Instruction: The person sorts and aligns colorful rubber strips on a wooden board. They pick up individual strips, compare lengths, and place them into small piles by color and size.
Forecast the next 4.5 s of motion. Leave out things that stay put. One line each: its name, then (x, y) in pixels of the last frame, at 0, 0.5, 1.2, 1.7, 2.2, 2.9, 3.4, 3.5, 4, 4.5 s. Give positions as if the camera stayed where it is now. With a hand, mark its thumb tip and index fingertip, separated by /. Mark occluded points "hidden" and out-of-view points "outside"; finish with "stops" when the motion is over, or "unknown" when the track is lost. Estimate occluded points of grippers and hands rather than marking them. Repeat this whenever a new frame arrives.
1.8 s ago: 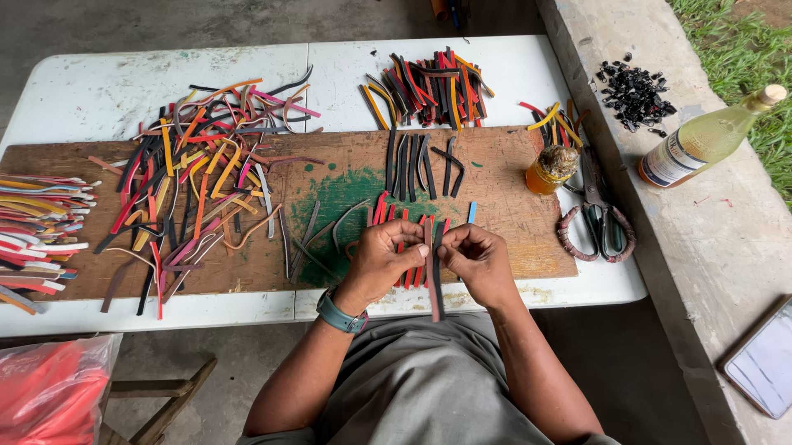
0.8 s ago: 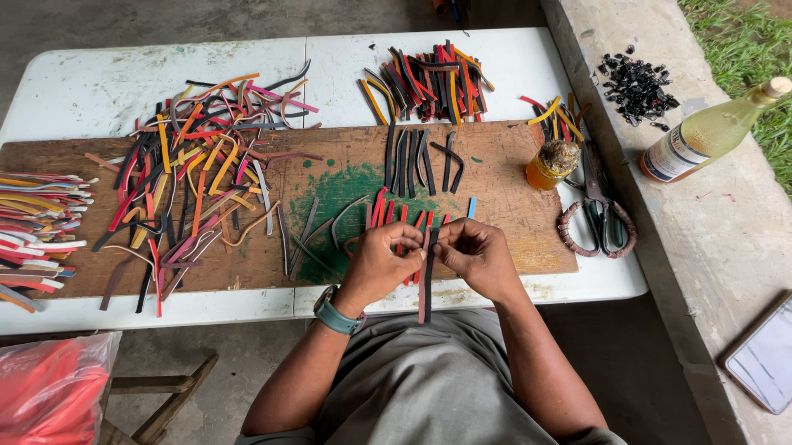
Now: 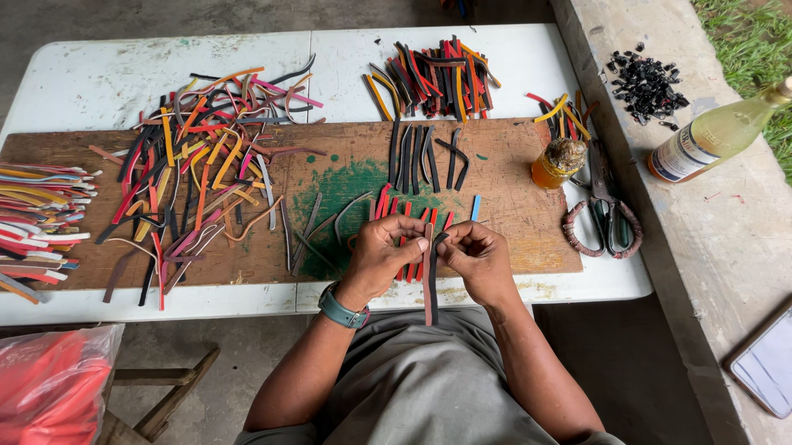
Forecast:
brown and black paired rubber strip: (431, 274) (432, 282) (443, 265) (442, 274) (450, 269) (443, 261) (431, 171) (418, 122) (409, 78) (409, 78)
left hand: (423, 243)/(426, 231) (433, 244)/(430, 235) (429, 238)/(437, 232) (435, 243)/(436, 237) (440, 242)/(438, 222) (441, 237)/(432, 214) (433, 204)/(425, 177) (418, 151)/(409, 126) (403, 118)/(394, 104) (293, 225)/(292, 215)
right hand: (441, 248)/(445, 241) (444, 247)/(448, 242) (449, 241)/(452, 237) (445, 242)/(449, 240) (455, 239)/(464, 216) (448, 249)/(455, 225) (501, 220)/(506, 200) (520, 214)/(522, 200) (518, 226)/(524, 217) (492, 231)/(492, 222)

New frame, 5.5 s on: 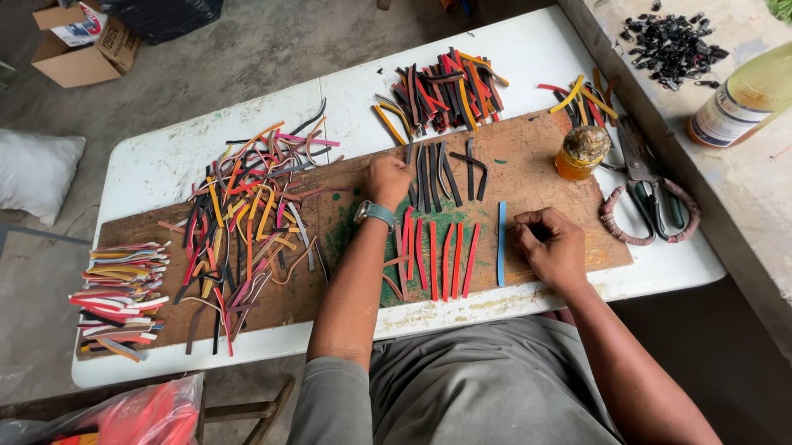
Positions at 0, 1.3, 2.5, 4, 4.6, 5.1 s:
black rubber strip: (410, 171) (410, 232) (434, 245) (454, 250) (457, 242) (456, 238)
blue rubber strip: (501, 244) (501, 244) (515, 268) (463, 257) (466, 247) (467, 240)
left hand: (408, 168)/(406, 171) (410, 244)/(400, 217) (434, 257)/(436, 235) (455, 274)/(461, 233) (459, 282)/(459, 220) (462, 279)/(460, 221)
right hand: (522, 226)/(522, 223) (520, 213)/(513, 202) (555, 258)/(555, 242) (475, 279)/(471, 246) (477, 286)/(478, 242) (478, 282)/(480, 243)

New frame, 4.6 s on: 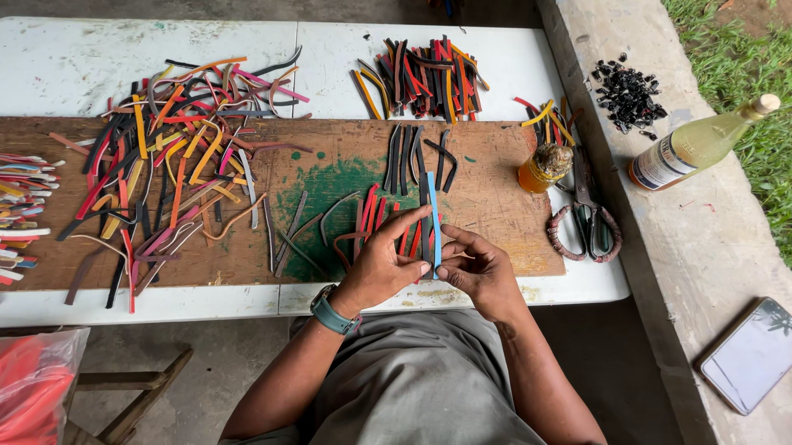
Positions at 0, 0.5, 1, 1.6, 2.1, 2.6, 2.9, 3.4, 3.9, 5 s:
black rubber strip: (424, 225) (424, 221) (424, 220) (425, 232) (425, 232) (423, 237) (426, 241) (430, 246) (424, 257) (420, 257)
blue rubber strip: (436, 224) (435, 219) (433, 218) (434, 229) (434, 234) (431, 237) (434, 241) (437, 245) (432, 258) (426, 259)
left hand: (423, 266)/(428, 205) (426, 264)/(429, 205) (424, 257)/(424, 202) (420, 258)/(430, 211) (421, 253)/(429, 212) (421, 250)/(412, 199) (423, 250)/(415, 208) (429, 250)/(420, 210) (428, 239)/(427, 231) (422, 246)/(418, 213)
right hand: (440, 273)/(443, 230) (440, 269)/(446, 231) (441, 266)/(450, 230) (432, 274)/(441, 236) (436, 260)/(445, 227) (434, 267)/(442, 226) (440, 253)/(449, 217) (435, 254)/(442, 222) (442, 242)/(443, 237) (431, 252)/(431, 244)

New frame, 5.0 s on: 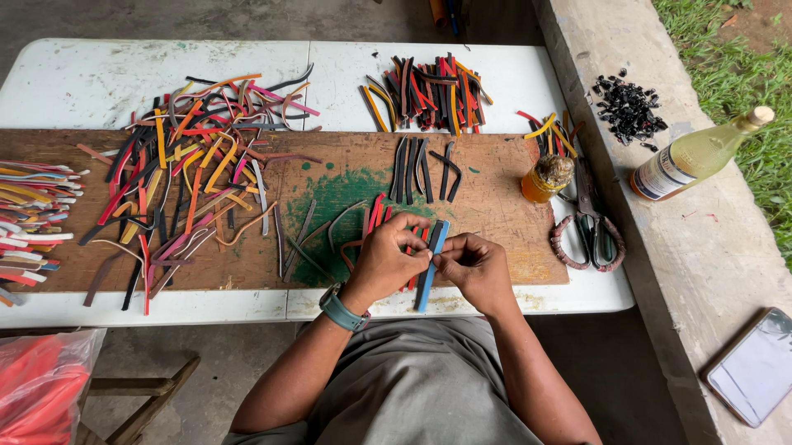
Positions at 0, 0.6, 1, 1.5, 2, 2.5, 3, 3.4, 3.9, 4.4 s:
black rubber strip: (427, 263) (429, 257) (425, 264) (426, 272) (427, 278) (439, 264) (449, 265) (449, 262) (445, 256) (438, 254)
blue rubber strip: (433, 265) (435, 258) (431, 265) (432, 273) (433, 279) (445, 263) (456, 264) (456, 262) (451, 256) (445, 256)
left hand: (429, 252)/(426, 220) (428, 246)/(427, 222) (428, 237)/(428, 236) (428, 238)/(432, 238) (431, 244)/(435, 245) (434, 239)/(438, 237) (441, 236)/(445, 236) (442, 235)/(447, 236) (442, 231)/(444, 231) (439, 233)/(439, 233)
right hand: (438, 258)/(438, 251) (441, 250)/(444, 250) (439, 242)/(438, 235) (447, 238)/(441, 231) (447, 228)/(446, 234) (511, 222)/(503, 213) (552, 170)/(572, 161) (553, 168)/(620, 130) (507, 206)/(516, 175) (458, 234)/(472, 191)

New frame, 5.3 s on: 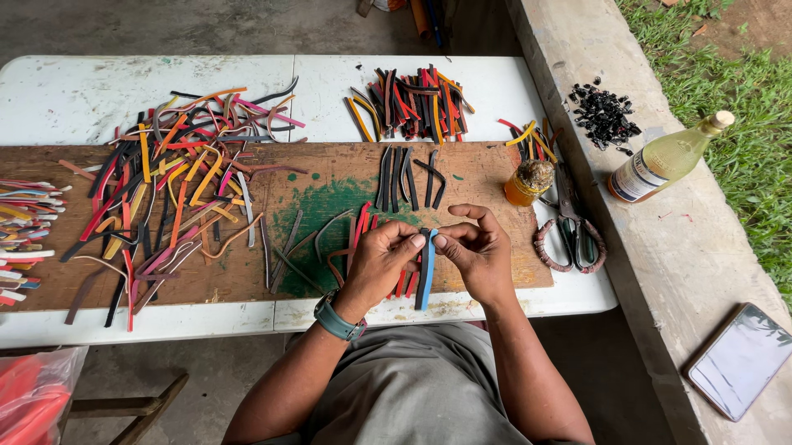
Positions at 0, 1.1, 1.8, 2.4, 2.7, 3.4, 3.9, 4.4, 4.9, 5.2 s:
black rubber strip: (423, 268) (427, 286) (405, 257) (400, 90) stops
blue rubber strip: (429, 269) (434, 286) (411, 256) (404, 87) stops
black rubber strip: (380, 177) (380, 177) (380, 177) (380, 177) (380, 177) (374, 178) (330, 202) (305, 283) (317, 277) (350, 263)
red rubber strip: (421, 262) (421, 262) (421, 262) (421, 262) (421, 262) (421, 262) (421, 262) (421, 262) (421, 278) (466, 271)
left hand: (420, 238)/(421, 240) (424, 250)/(417, 249) (401, 240)/(383, 204) (304, 232)/(306, 212) (294, 208)/(288, 196) (375, 143)/(374, 145) (331, 188)/(325, 176) (310, 274)/(299, 246) (324, 272)/(319, 246) (353, 266)/(353, 236)
right hand: (439, 239)/(452, 212) (437, 248)/(436, 244) (411, 295)/(403, 276) (432, 110)/(440, 88) (482, 202)/(474, 191) (481, 222)/(476, 220) (459, 232)/(469, 237) (443, 253)/(429, 240) (430, 261)/(429, 254) (460, 260)/(457, 257)

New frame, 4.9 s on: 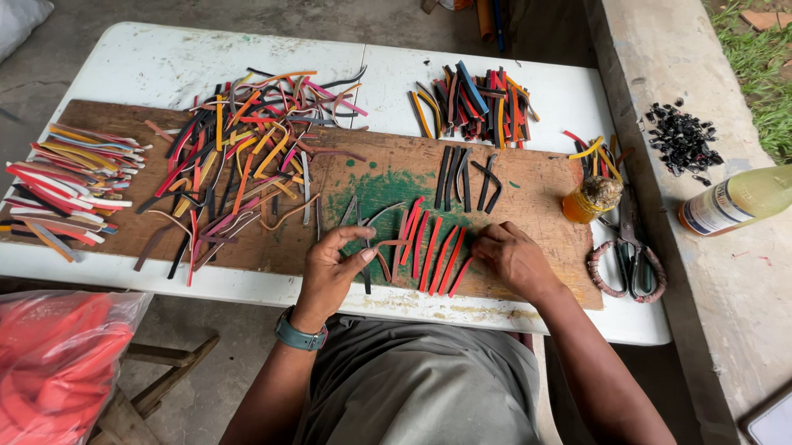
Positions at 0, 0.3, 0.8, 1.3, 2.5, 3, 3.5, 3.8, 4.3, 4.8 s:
black rubber strip: (366, 257) (398, 248) (447, 247) (447, 247) (270, 216) (324, 248) (391, 279) (402, 268) (409, 276) (326, 236)
red rubber strip: (463, 273) (510, 272) (461, 244) (462, 243) (561, 229) (551, 227) (537, 228) (533, 229) (532, 233) (496, 272)
left hand: (374, 253)/(372, 228) (401, 252)/(404, 223) (446, 268)/(458, 222) (447, 271)/(459, 217) (276, 224)/(263, 186) (331, 250)/(332, 221) (403, 272)/(410, 258) (407, 289)/(409, 249) (411, 286)/(420, 254) (327, 239)/(326, 215)
right hand: (475, 257)/(475, 250) (507, 259)/(504, 256) (464, 269)/(462, 244) (462, 273)/(462, 243) (552, 259)/(557, 227) (542, 259)/(546, 232) (529, 262)/(533, 234) (524, 263)/(528, 235) (524, 265)/(527, 238) (527, 270)/(519, 259)

